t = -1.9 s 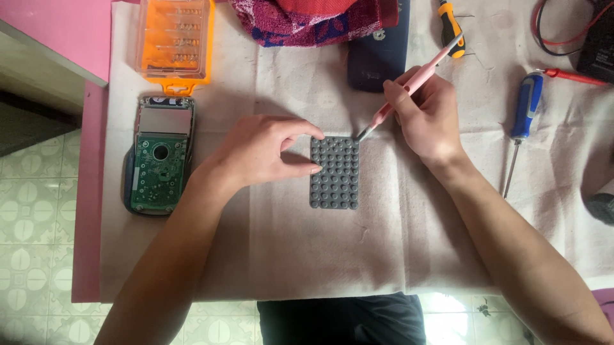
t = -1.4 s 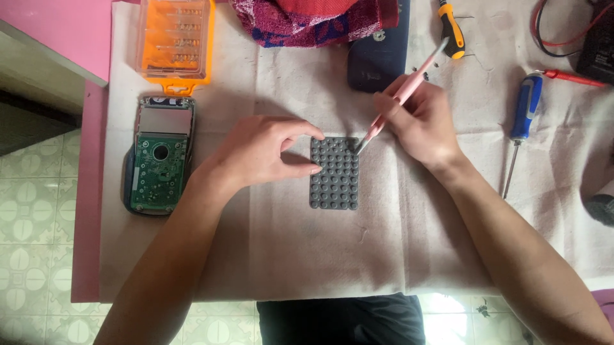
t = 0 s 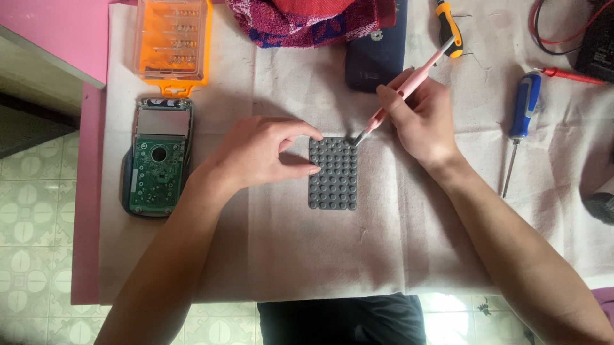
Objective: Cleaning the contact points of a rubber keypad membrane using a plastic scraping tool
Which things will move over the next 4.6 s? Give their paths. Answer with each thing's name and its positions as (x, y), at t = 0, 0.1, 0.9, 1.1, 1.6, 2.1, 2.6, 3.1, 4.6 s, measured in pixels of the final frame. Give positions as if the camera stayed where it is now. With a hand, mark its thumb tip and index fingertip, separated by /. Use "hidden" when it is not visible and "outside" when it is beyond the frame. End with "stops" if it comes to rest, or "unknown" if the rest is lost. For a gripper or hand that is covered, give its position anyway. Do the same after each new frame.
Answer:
pink plastic scraping tool: (404, 91) (408, 88) (401, 97) (396, 99) (398, 98) (396, 99) (396, 100) (395, 101) (391, 106)
right hand: (379, 88)/(380, 101) (378, 84)/(379, 99) (373, 99)/(375, 110) (367, 102)/(369, 113) (371, 99)/(375, 110) (369, 102)/(374, 111) (371, 105)/(376, 110) (367, 107)/(372, 114) (362, 106)/(367, 115)

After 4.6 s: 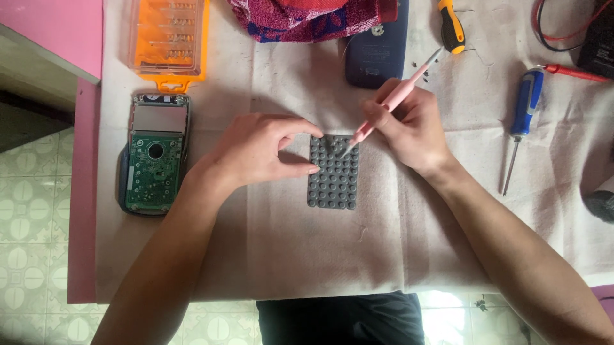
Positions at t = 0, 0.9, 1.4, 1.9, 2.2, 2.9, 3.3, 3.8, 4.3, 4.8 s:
pink plastic scraping tool: (391, 103) (401, 97) (381, 109) (389, 106) (396, 100) (378, 110) (377, 113) (382, 113) (380, 115) (376, 119)
right hand: (362, 103)/(367, 111) (377, 100)/(379, 114) (351, 113)/(356, 120) (358, 110)/(364, 119) (373, 104)/(375, 114) (348, 120)/(353, 122) (344, 122)/(349, 124) (348, 126)/(352, 128) (348, 126)/(351, 130) (343, 134)/(342, 134)

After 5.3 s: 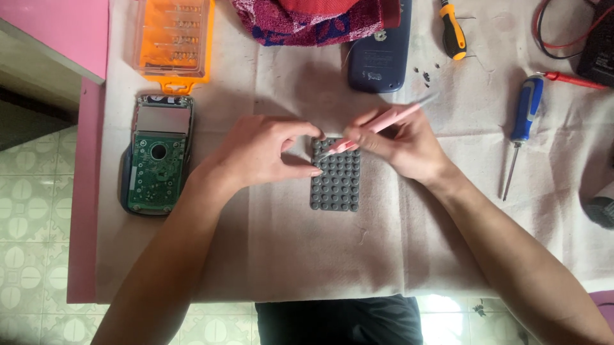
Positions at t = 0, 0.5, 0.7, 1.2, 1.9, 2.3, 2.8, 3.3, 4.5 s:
pink plastic scraping tool: (377, 126) (382, 121) (378, 127) (377, 129) (367, 137) (380, 124) (382, 125) (378, 128) (374, 131)
left hand: (312, 172)/(317, 138) (315, 174)/(318, 137) (316, 182)/(319, 139) stops
right hand: (345, 141)/(343, 138) (351, 129)/(348, 127) (343, 139)/(342, 140) (343, 149)/(339, 146) (338, 154)/(335, 147) (347, 139)/(346, 137) (344, 140)/(344, 144) (345, 144)/(340, 143) (340, 148)/(339, 147)

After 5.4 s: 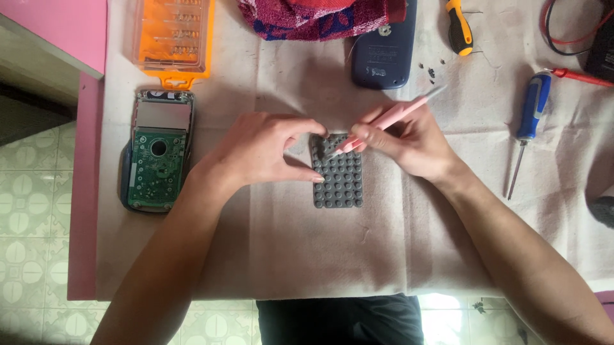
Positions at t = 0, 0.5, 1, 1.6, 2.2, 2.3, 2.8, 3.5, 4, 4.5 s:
right hand: (353, 140)/(348, 140) (343, 146)/(341, 145) (343, 148)/(342, 147) (349, 143)/(345, 147) (365, 117)/(358, 129) (363, 118)/(359, 130) (345, 134)/(347, 144) (354, 134)/(351, 139) (355, 134)/(351, 138) (362, 118)/(358, 131)

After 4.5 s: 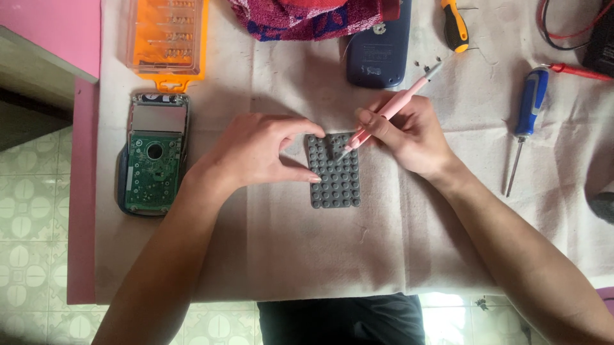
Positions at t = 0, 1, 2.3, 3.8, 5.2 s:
left hand: (314, 182)/(320, 133) (314, 181)/(321, 134) (312, 169)/(323, 133) stops
right hand: (358, 118)/(354, 131) (353, 121)/(355, 133) (367, 111)/(366, 125) (365, 113)/(366, 125) (360, 115)/(362, 130)

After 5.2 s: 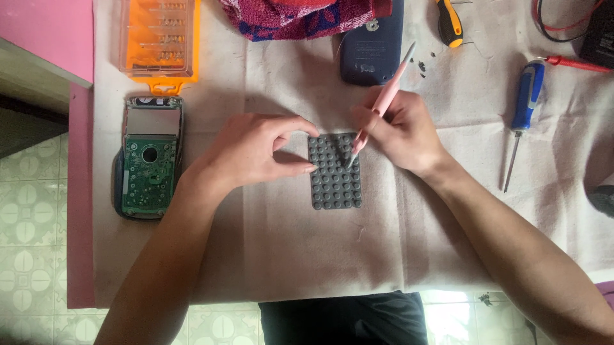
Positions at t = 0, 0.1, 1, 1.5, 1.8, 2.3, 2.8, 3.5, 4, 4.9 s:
pink plastic scraping tool: (382, 104) (388, 100) (384, 103) (389, 96) (390, 96) (393, 90) (388, 97) (391, 96) (389, 98) (393, 92)
right hand: (355, 112)/(356, 128) (362, 105)/(364, 121) (353, 109)/(360, 127) (363, 105)/(372, 124) (359, 102)/(364, 125) (360, 92)/(362, 117) (359, 104)/(366, 123) (362, 103)/(367, 122) (362, 105)/(369, 122) (364, 100)/(368, 120)

